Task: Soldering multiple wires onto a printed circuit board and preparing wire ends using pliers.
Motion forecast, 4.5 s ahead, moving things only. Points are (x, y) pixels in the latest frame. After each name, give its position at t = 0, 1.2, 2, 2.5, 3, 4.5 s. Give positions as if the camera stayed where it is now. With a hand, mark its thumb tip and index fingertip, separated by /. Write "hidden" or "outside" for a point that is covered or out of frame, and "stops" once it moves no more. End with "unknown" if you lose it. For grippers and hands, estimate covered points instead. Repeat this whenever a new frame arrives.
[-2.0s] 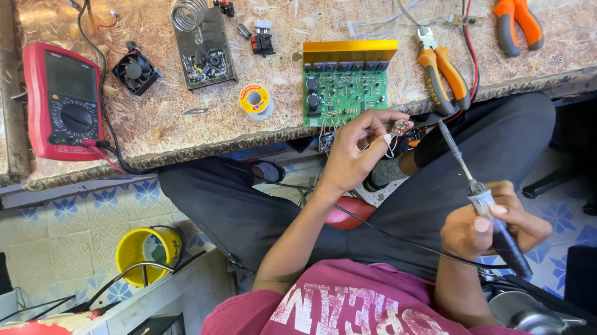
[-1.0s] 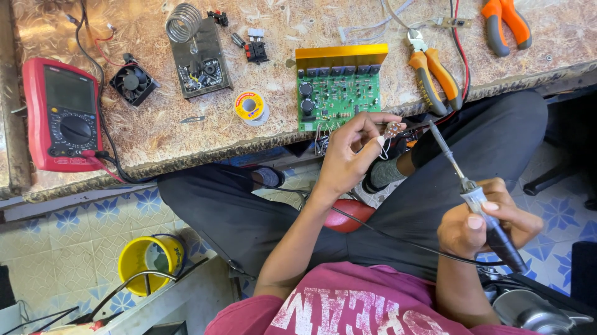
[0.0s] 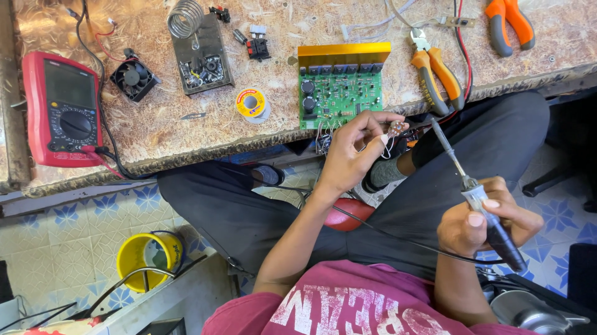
soldering iron: (477, 198) (476, 198) (476, 197) (476, 196) (478, 194) (448, 75)
small potentiometer with white wires: (396, 128) (396, 128) (397, 128) (399, 127) (397, 121) (408, 108)
left hand: (383, 140)/(376, 145) (385, 139)/(377, 145) (385, 139)/(378, 144) (388, 137)/(382, 144) (384, 126)/(383, 136) (354, 114)/(352, 113)
right hand: (481, 211)/(497, 209) (480, 211)/(498, 208) (479, 211)/(495, 208) (480, 208)/(495, 207) (480, 207)/(495, 206) (403, 117)/(432, 87)

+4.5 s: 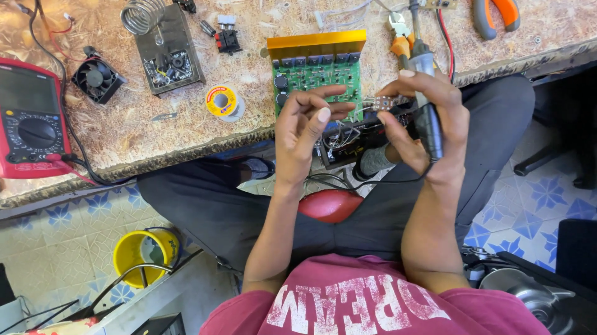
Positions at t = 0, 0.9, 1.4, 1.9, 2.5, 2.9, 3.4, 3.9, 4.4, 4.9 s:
soldering iron: (423, 67) (410, 102) (409, 81) (421, 91) (525, 68) (517, 66) (505, 68) (503, 67) (502, 64) (497, 64)
small potentiometer with white wires: (382, 103) hidden hidden hidden (470, 74) (445, 80) (434, 79) (434, 78) (433, 75) (429, 78)
left hand: (327, 112)/(326, 110) (343, 140)/(336, 135) unknown
right hand: (378, 113)/(406, 81) (376, 133)/(395, 111) (378, 121)/(406, 93) (375, 124)/(422, 105) (454, 83)/(509, 68) (447, 88)/(505, 67) (440, 83)/(499, 63) (441, 81)/(498, 62) (438, 79)/(493, 61) (437, 82)/(486, 63)

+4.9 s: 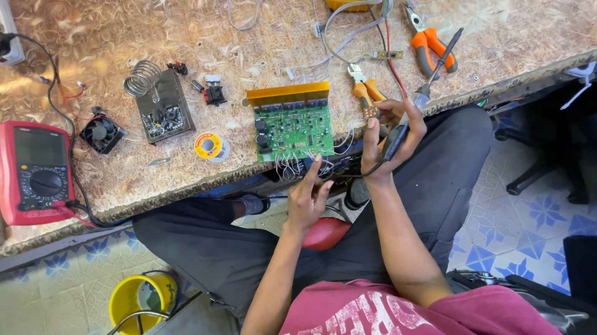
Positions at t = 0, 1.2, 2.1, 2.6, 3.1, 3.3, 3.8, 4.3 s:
soldering iron: (420, 99) (436, 101) (432, 103) stops
small potentiometer with white wires: (370, 113) (383, 109) stops
left hand: (329, 182)/(319, 159) (327, 182)/(322, 159) (312, 180)/(317, 169) (309, 179)/(316, 170) (309, 177)/(318, 169) (310, 177)/(317, 169) (305, 180)/(302, 166) (309, 187)/(314, 175)
right hand: (378, 115)/(410, 98) (389, 113)/(429, 103) (386, 116)/(423, 103) stops

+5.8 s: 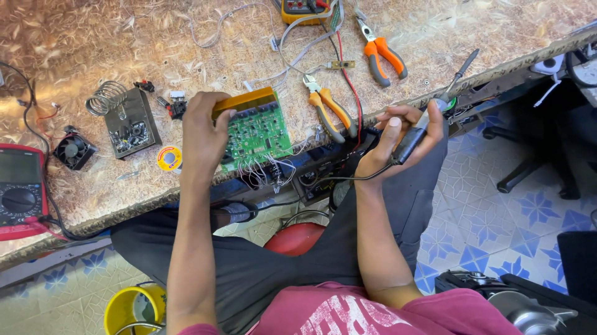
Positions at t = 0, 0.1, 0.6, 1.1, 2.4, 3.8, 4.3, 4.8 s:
soldering iron: (434, 107) (436, 107) (431, 103) (420, 102) (110, 221) hidden hidden (85, 83)
green circuit board with orange heatsink: (252, 128) (246, 117) (249, 102) (237, 99) stops
left hand: (230, 109)/(229, 99) (219, 102)/(217, 91) (221, 82)/(222, 72) (218, 154)/(225, 149) (114, 257)/(139, 242) unknown
right hand: (400, 119)/(434, 105) (400, 119)/(434, 104) (398, 117)/(430, 101) (388, 117)/(417, 101) (295, 177)/(299, 133) (386, 144)/(392, 128) (388, 149)/(392, 135) (388, 151)/(389, 137)

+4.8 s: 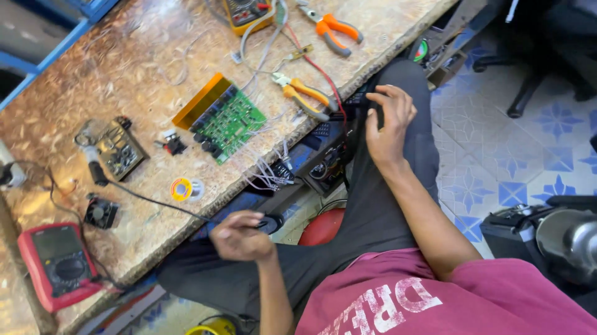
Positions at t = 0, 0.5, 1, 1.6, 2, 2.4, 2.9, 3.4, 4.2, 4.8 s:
small potentiometer with white wires: hidden (271, 188) (266, 195) (260, 201) (262, 195) (257, 197) (256, 204) (261, 200) (264, 192) (264, 192)
small potentiometer with white wires: (285, 183) (285, 183) (285, 183) (279, 183) (281, 177) (297, 170) (290, 165) (291, 164) (298, 164) (297, 166)
left hand: (220, 232)/(238, 222) (265, 198)/(263, 191) (273, 192)/(275, 183) (260, 196)/(270, 191) (260, 194)/(270, 189) (256, 196)/(265, 190) (253, 205)/(266, 201) (248, 202)/(266, 192) (292, 188)/(289, 175) (309, 189)/(312, 178)
right hand: (371, 113)/(367, 99) (362, 110)/(355, 101) (355, 109)/(348, 105) (284, 184)/(283, 170) (282, 178)/(279, 167) (300, 168)/(291, 165) (298, 167)/(290, 163) (300, 159)/(287, 159) (304, 165)/(300, 158) (299, 172)/(295, 165)

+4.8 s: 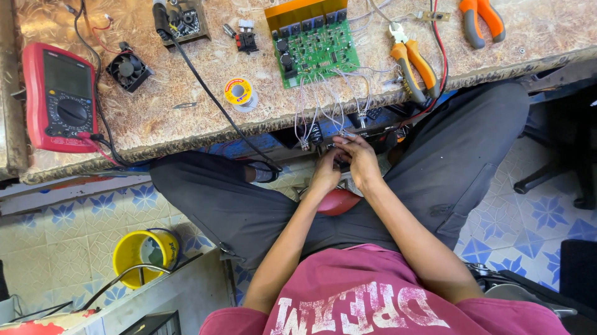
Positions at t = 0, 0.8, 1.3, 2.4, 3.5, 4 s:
left hand: (339, 163)/(348, 155) (325, 147)/(333, 133) (318, 145)/(322, 138) (344, 161)/(351, 157) (348, 163)/(353, 159) (348, 164)/(353, 159)
right hand: (343, 144)/(342, 135) (338, 144)/(331, 139) (338, 157)/(336, 132) (352, 128)/(368, 115) (357, 130)/(365, 117) (355, 132)/(361, 118)

